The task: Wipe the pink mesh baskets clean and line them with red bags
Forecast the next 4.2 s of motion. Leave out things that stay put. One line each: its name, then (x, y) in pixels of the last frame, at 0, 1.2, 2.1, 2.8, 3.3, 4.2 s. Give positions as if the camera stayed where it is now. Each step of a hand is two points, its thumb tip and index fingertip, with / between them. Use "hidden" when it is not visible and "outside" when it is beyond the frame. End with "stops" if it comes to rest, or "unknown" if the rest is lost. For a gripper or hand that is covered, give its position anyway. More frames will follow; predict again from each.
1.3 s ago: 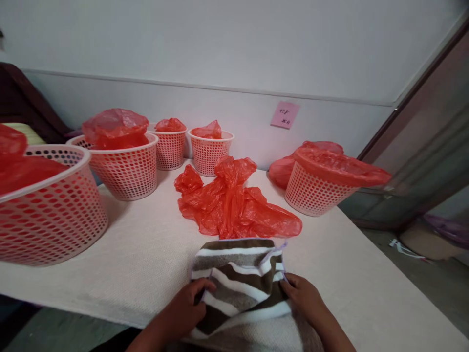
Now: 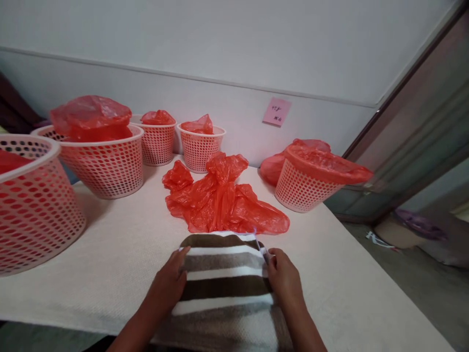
striped cleaning cloth: (224, 284) (230, 288) (202, 260) (218, 264) (217, 258) (279, 246)
left hand: (183, 270)/(188, 247) (198, 270)/(196, 268) (220, 278)/(224, 254) (205, 247)/(210, 245) (202, 246)/(201, 239) (208, 251)/(207, 245)
right hand: (272, 259)/(268, 255) (262, 266)/(259, 269) (208, 282)/(207, 264) (237, 252)/(226, 239) (229, 253)/(222, 240) (288, 241)/(284, 238)

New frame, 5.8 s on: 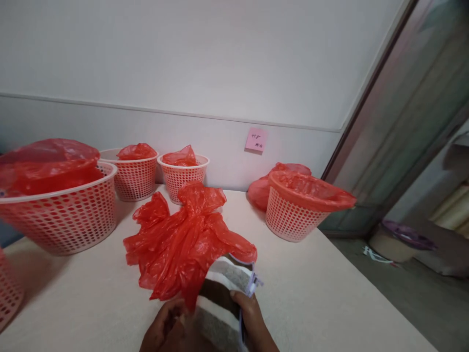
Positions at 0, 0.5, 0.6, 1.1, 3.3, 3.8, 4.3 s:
striped cleaning cloth: (222, 301) (203, 314) (203, 312) (196, 305) hidden hidden (191, 295)
pink mesh basket: (183, 177) (183, 177) (183, 177) (183, 177) (183, 177) (184, 176) (176, 185)
filled red plastic bag: (181, 157) (181, 157) (181, 157) (181, 157) (181, 157) (180, 161) (172, 165)
right hand: (232, 291)/(228, 275) (220, 314)/(210, 295) (218, 312)/(211, 294) (218, 300)/(215, 289) unknown

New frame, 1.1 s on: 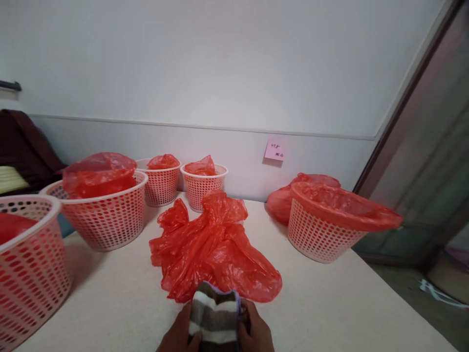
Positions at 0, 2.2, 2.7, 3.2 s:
striped cleaning cloth: (215, 317) hidden hidden (210, 305)
left hand: (198, 329)/(197, 299) (211, 191)/(208, 184) (210, 190)/(206, 184) (197, 195)/(194, 197)

